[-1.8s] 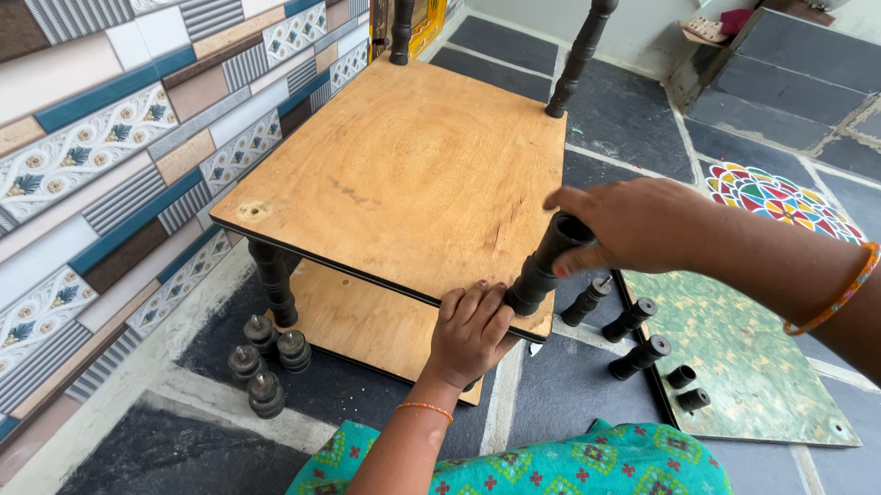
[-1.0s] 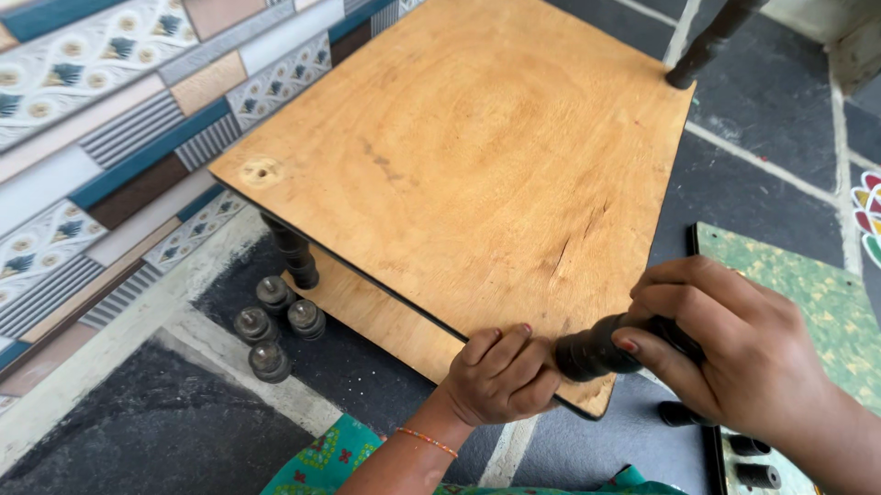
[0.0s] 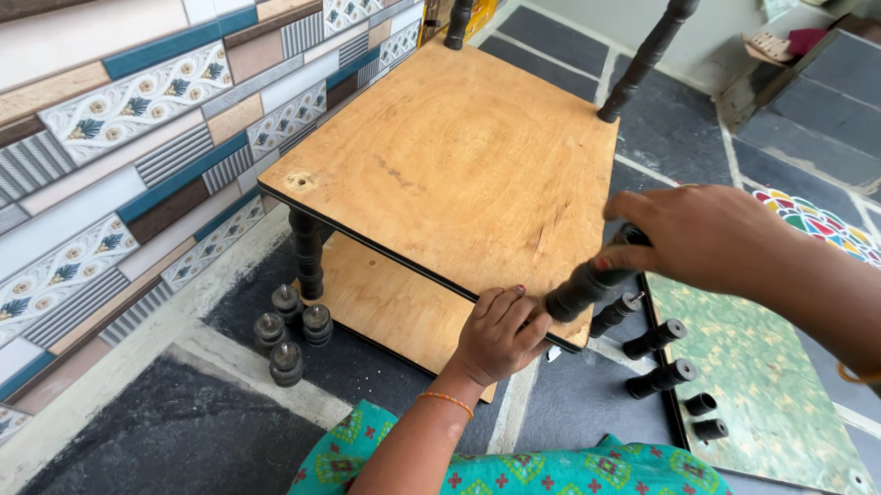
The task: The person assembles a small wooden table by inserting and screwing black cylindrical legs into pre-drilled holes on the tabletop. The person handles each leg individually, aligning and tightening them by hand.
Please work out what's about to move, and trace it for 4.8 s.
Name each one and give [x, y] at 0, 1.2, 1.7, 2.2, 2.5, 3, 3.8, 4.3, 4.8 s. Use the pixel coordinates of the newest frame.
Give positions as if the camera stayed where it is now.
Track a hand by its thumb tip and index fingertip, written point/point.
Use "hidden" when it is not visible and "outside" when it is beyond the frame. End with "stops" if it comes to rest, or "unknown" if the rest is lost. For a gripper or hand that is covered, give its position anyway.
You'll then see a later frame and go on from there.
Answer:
black ribbed table leg with screw tip: [592, 278] [590, 283] [609, 282] [599, 280] [594, 276] [599, 282] [607, 281] [608, 277] [659, 225]
right hand: [617, 263]/[631, 223] [626, 273]/[640, 246] [616, 286]/[603, 225] [611, 264]/[611, 226] [618, 265]/[622, 227] [631, 262]/[585, 236] [622, 283]/[581, 225] [608, 286]/[592, 212] [688, 242]/[675, 187]

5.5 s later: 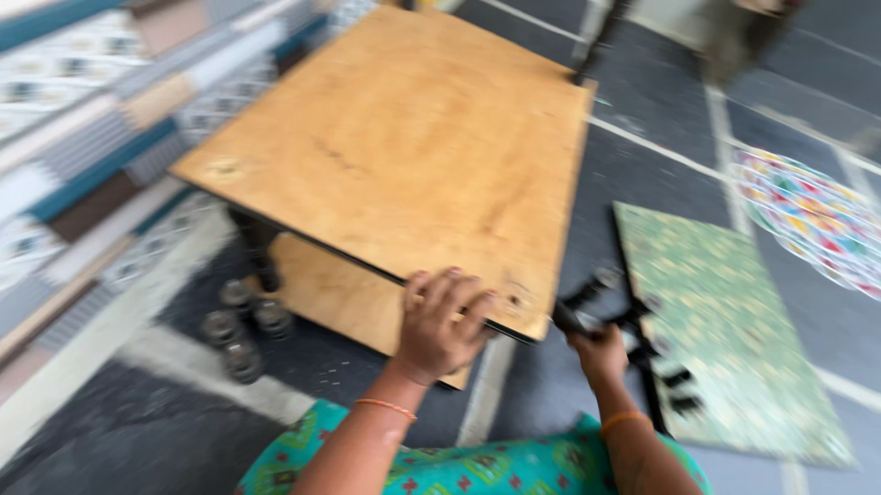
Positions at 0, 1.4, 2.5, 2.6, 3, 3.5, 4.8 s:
black ribbed table leg with screw tip: [584, 325] [532, 370] [532, 370] [532, 370] [532, 370] [532, 370] hidden
left hand: [496, 326]/[491, 293] [493, 326]/[498, 305] [235, 237]/[239, 214] [231, 235]/[239, 211] [234, 234]/[240, 200] [247, 231]/[244, 209] [241, 223]/[254, 217]
right hand: [569, 339]/[592, 336] [474, 330]/[487, 315] [480, 328]/[499, 319] [481, 330]/[500, 319] [479, 332]/[496, 323] [484, 330]/[498, 324] [513, 357]/[522, 342]

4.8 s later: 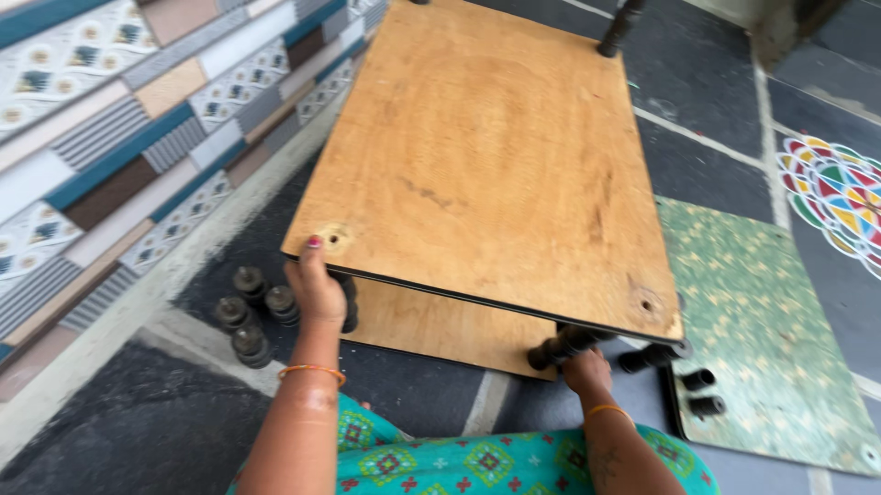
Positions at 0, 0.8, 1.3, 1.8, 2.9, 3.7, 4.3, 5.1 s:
black ribbed table leg with screw tip: hidden [635, 367] [752, 365] [694, 325] [413, 240] [332, 208] [354, 206] [375, 203]
left hand: [311, 240]/[319, 231] [313, 236]/[331, 233] [317, 243]/[335, 233] [317, 245]/[333, 236] [324, 237]/[337, 228] [307, 235]/[325, 226] [321, 236]/[335, 225] [324, 241]/[339, 226]
right hand: [562, 359]/[570, 343] [617, 351]/[624, 332] [657, 360]/[705, 346] [619, 346]/[654, 327] [498, 212]/[548, 159] [414, 188]/[425, 175] [424, 182]/[436, 170] [428, 176]/[445, 161]

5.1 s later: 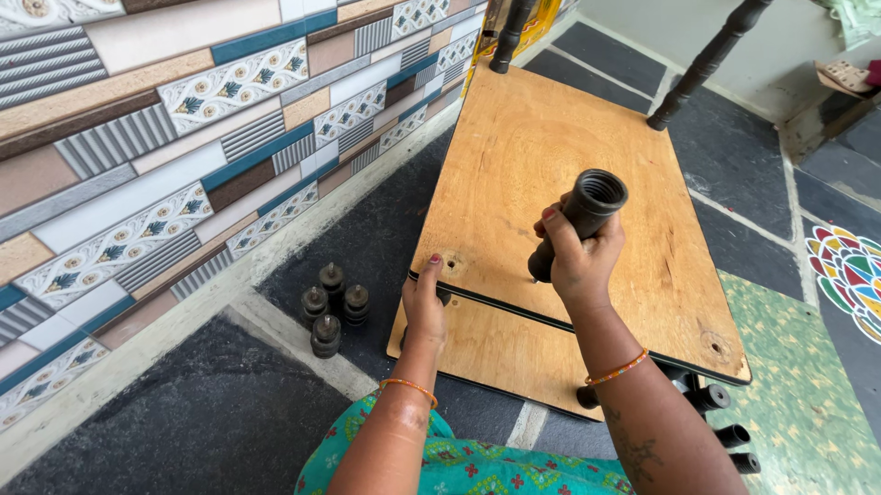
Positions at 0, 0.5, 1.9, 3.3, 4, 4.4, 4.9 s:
black ribbed table leg with screw tip: [577, 224] [572, 217] [489, 214] [476, 208] stops
left hand: [434, 256]/[441, 246] [429, 259]/[439, 254] [428, 262]/[450, 273] [428, 249]/[442, 242] [427, 250]/[449, 255] [418, 250]/[442, 260] [412, 247]/[431, 261]
right hand: [553, 212]/[568, 202] [554, 201]/[563, 190] [471, 206]/[476, 190] [453, 246]/[468, 196] [441, 272]/[460, 206] [442, 269]/[466, 200] [442, 277]/[471, 208]

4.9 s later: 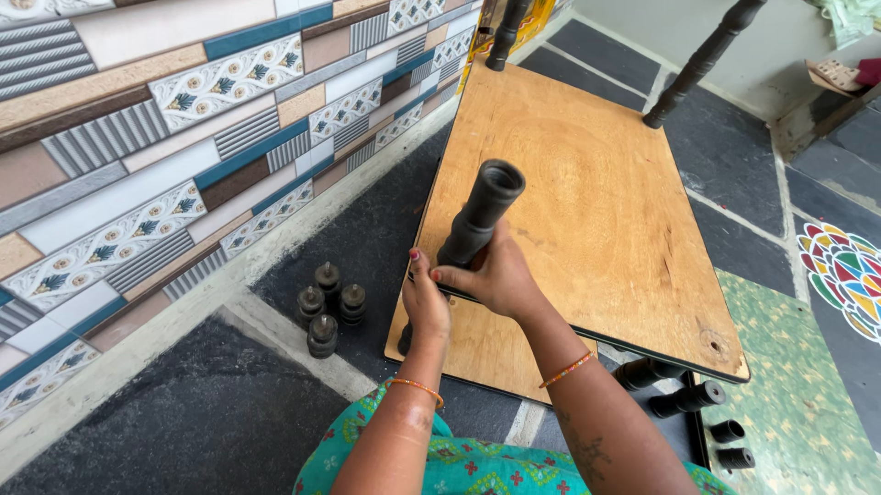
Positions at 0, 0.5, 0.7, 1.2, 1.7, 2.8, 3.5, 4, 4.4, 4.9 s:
left hand: [411, 252]/[429, 265] [415, 256]/[438, 251] [415, 252]/[440, 255] [412, 256]/[433, 247] [411, 247]/[439, 252] [408, 256]/[436, 252] [408, 254]/[437, 252] [408, 251]/[438, 254] [407, 252]/[439, 254] [406, 253]/[437, 262]

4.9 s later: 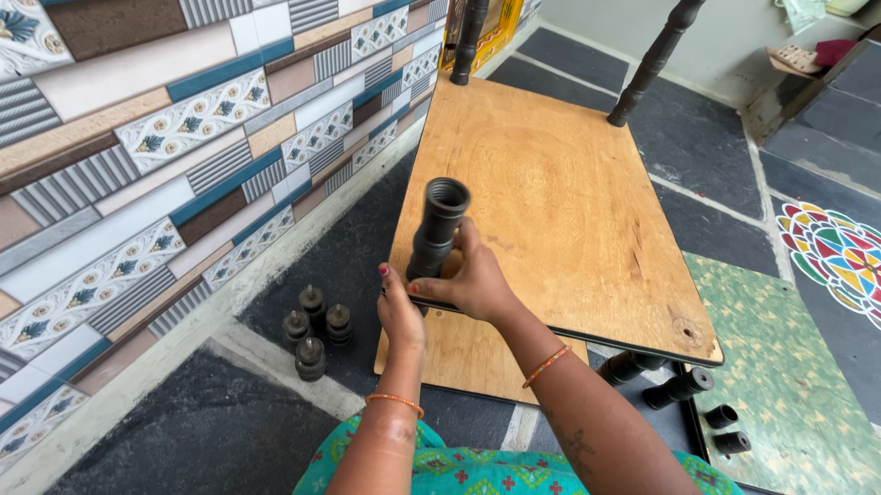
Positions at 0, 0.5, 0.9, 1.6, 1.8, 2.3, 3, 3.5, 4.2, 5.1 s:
left hand: [381, 268]/[414, 274] [382, 268]/[416, 269] [382, 271]/[414, 266] [385, 267]/[408, 260] [386, 266]/[406, 259] [387, 267]/[407, 259] [362, 276]/[360, 258] [381, 277]/[385, 259] [385, 281]/[388, 258] [389, 279]/[389, 257]

